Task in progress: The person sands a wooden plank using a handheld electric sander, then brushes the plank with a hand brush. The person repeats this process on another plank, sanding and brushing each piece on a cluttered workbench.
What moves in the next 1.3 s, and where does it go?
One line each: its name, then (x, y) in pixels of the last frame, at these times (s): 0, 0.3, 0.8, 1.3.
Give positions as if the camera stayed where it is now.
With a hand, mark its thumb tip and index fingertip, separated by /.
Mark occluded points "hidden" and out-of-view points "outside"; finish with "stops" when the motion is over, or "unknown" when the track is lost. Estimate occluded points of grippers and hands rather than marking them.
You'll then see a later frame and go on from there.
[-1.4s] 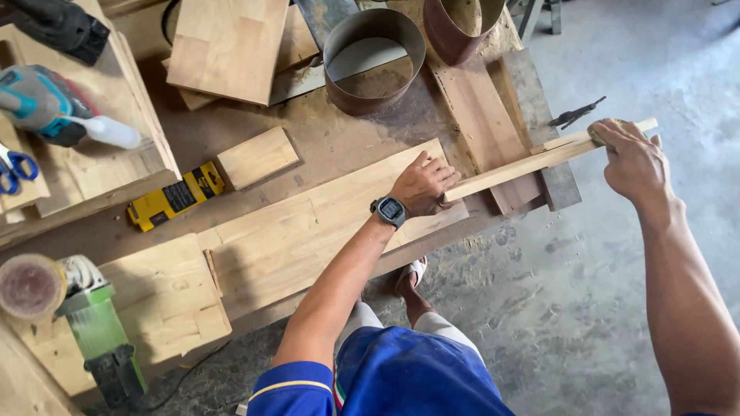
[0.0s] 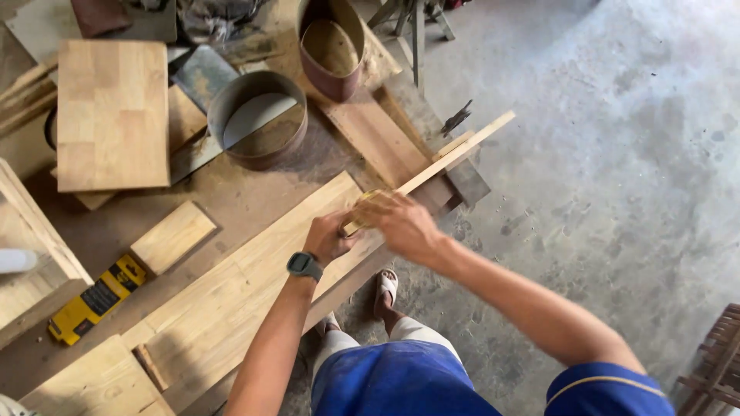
round yellowish sanding pad: (367, 207) (489, 126) (331, 271) (316, 348)
left hand: (365, 230)/(363, 216) (370, 228)/(369, 212) (345, 336)/(334, 329) outside
right hand: (393, 215)/(376, 215) (485, 145)/(474, 134) (349, 284)/(319, 274) (335, 303)/(292, 260)

